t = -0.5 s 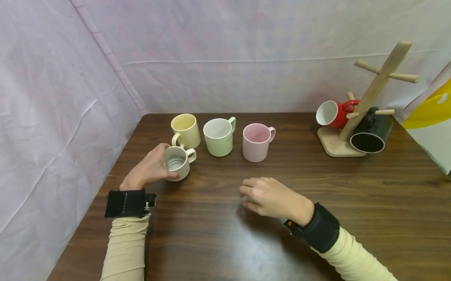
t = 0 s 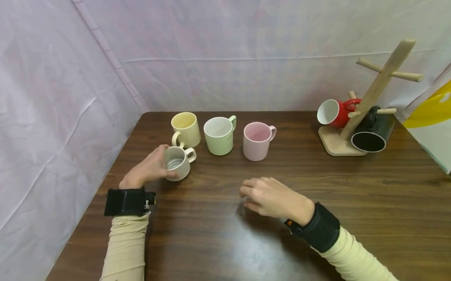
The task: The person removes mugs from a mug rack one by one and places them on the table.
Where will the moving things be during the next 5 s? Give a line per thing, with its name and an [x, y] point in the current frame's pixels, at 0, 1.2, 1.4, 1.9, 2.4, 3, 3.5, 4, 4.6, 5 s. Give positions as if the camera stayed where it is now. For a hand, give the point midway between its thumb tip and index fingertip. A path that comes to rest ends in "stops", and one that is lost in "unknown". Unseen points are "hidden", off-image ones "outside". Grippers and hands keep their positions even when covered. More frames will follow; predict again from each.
left hand: [173, 162] [208, 160] [217, 162] [239, 167] [260, 172] [267, 176] [275, 185] [284, 196] [290, 206] [289, 205]
right hand: [242, 201] [274, 170] [285, 164] [308, 154] [323, 150] [326, 149] [347, 141] [376, 131] [388, 134] [388, 134]

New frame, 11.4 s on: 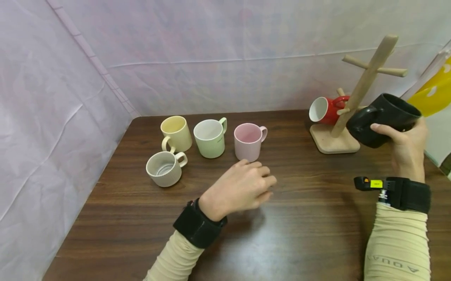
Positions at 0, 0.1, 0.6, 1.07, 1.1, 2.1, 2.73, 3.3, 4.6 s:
black mug: hidden [381, 120] [361, 118] [350, 118] [349, 117] [315, 126] [300, 131] [289, 136] [275, 141]

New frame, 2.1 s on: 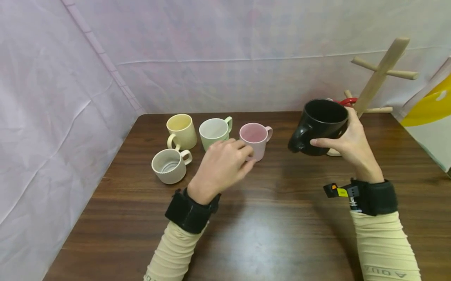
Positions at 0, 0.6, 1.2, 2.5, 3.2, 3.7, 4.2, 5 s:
black mug: [321, 127] [306, 132] [295, 137] [281, 141] [279, 142] [277, 143] [276, 143] [273, 141]
left hand: [249, 158] [244, 152] [244, 151] [260, 152] [261, 155] [260, 155] [259, 153] [255, 151]
right hand: [319, 124] [304, 130] [294, 135] [280, 140] [278, 140] [277, 142] [276, 141] [281, 134]

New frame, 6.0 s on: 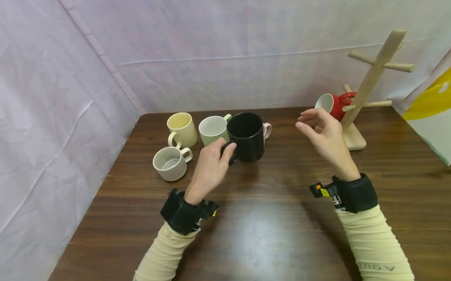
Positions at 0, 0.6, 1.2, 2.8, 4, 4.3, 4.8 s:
black mug: [246, 137] [233, 140] [223, 141] [216, 154] [216, 156] stops
left hand: [230, 148] [217, 152] [208, 152] [202, 162] [202, 165] stops
right hand: [297, 120] [296, 120] [297, 120] [273, 149] [247, 182] [248, 183] [251, 179]

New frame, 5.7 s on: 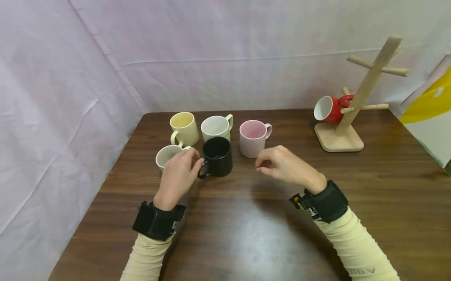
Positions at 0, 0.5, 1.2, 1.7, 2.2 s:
left hand: [200, 160] [219, 172] [234, 179] [248, 189] [261, 201]

